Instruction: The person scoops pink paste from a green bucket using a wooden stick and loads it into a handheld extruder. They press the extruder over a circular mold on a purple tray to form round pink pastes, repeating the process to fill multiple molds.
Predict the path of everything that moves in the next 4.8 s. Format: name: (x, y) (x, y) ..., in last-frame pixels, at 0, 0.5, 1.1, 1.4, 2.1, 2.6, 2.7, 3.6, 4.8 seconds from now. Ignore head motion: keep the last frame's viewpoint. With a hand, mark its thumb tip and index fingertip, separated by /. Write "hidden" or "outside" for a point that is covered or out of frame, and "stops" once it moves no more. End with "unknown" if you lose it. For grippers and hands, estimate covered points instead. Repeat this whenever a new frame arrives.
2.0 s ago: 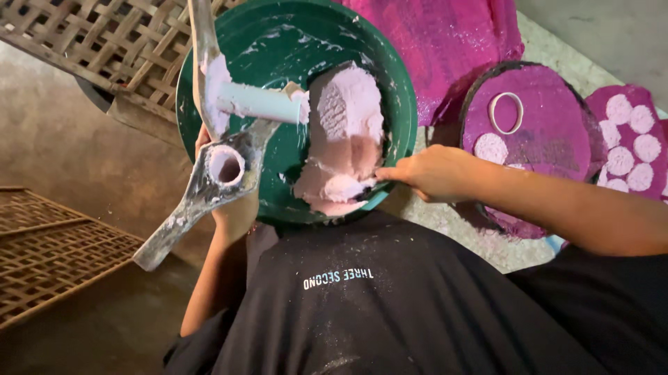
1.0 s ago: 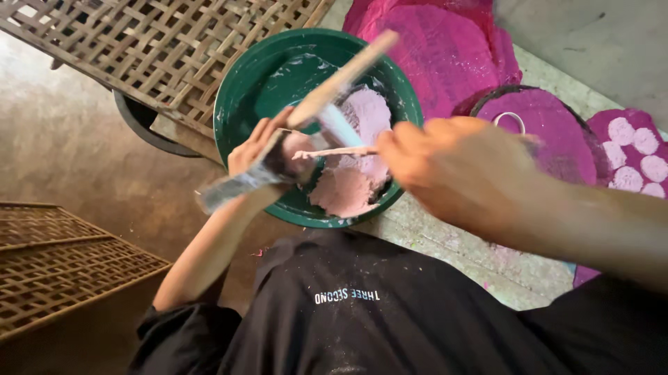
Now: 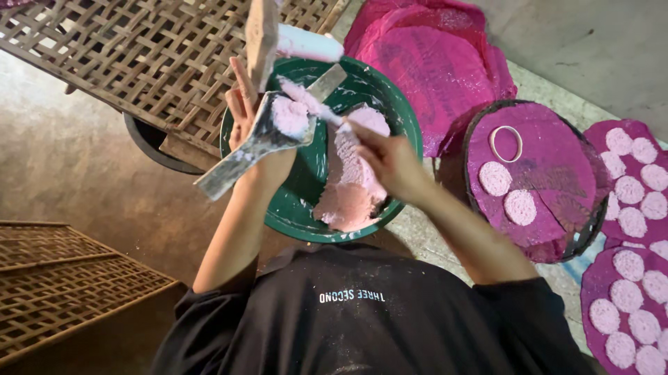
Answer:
wooden handheld extruder: (277, 106) (309, 125) (310, 135) (292, 125) (275, 93) (272, 105) (279, 114) (608, 311) (611, 242)
wooden stick: (329, 117) (342, 137) (325, 151) (340, 148) (327, 157) (368, 155) (376, 165) (387, 172) (387, 172)
round tray with purple liner: (535, 179) (535, 179) (535, 179) (535, 179) (535, 179) (535, 179) (535, 179) (535, 179) (506, 180)
left hand: (295, 118)/(272, 95) (320, 143)/(299, 96) (318, 156)/(315, 128) (286, 124)/(292, 108) (300, 107)/(263, 71) (298, 122)/(285, 107) (308, 146)/(298, 126) (586, 321)/(587, 300) (449, 147)/(443, 136)
right hand: (361, 150)/(351, 121) (362, 146)/(358, 141) (351, 160)/(352, 150) (376, 165)/(378, 158) (350, 180)/(347, 166) (402, 186)/(382, 167) (409, 198)/(389, 178) outside (581, 289)/(572, 260)

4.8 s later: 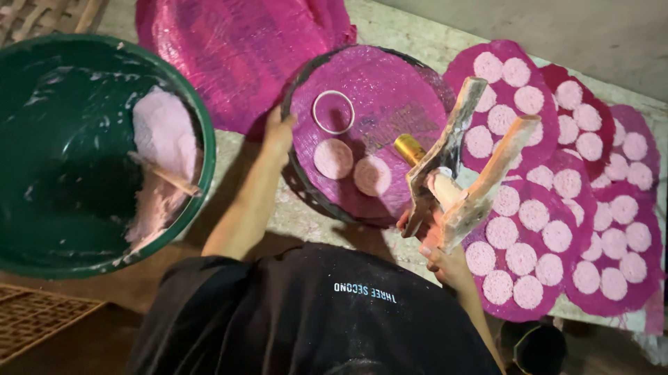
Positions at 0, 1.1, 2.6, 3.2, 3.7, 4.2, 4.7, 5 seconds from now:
wooden handheld extruder: (451, 187) (382, 173) (480, 196) (399, 177) (366, 152) (378, 145) (377, 153) (371, 144)
white ring mold: (333, 111) (333, 111) (348, 152) (350, 166) stops
round tray with purple liner: (371, 135) (389, 141) stops
left hand: (295, 116)/(290, 103) (292, 189)/(294, 189) (335, 146)/(333, 135) (333, 115)/(356, 102) (288, 83)/(304, 84) (311, 71)/(327, 79) (311, 81)/(325, 87) (306, 71)/(323, 76)
right hand: (423, 247)/(424, 212) (363, 254)/(356, 188) (441, 250)/(444, 204) (447, 194)/(405, 209) (410, 165)/(392, 184) (412, 161)/(409, 190) (410, 165)/(404, 198) (408, 156)/(402, 190)

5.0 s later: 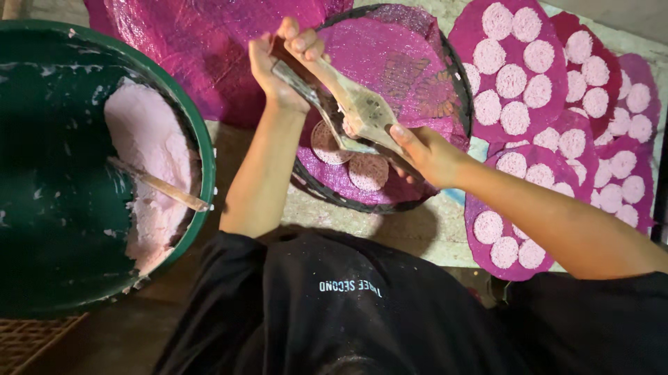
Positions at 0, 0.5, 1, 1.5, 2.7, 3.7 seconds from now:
wooden handheld extruder: (355, 115) (382, 112) (458, 124) (386, 112) (327, 71) (351, 53)
white ring mold: (332, 143) (332, 143) (341, 102) (330, 100) stops
left hand: (266, 32)/(287, 37) (318, 116)/(308, 72) (338, 132)/(323, 61) (272, 39)/(334, 31) outside/(247, 13) (284, 38)/(315, 56)
right hand: (398, 126)/(394, 162) (437, 158)/(393, 150) (492, 174)/(432, 155) (436, 130)/(397, 160) (360, 80)/(374, 106) (390, 71)/(393, 89)

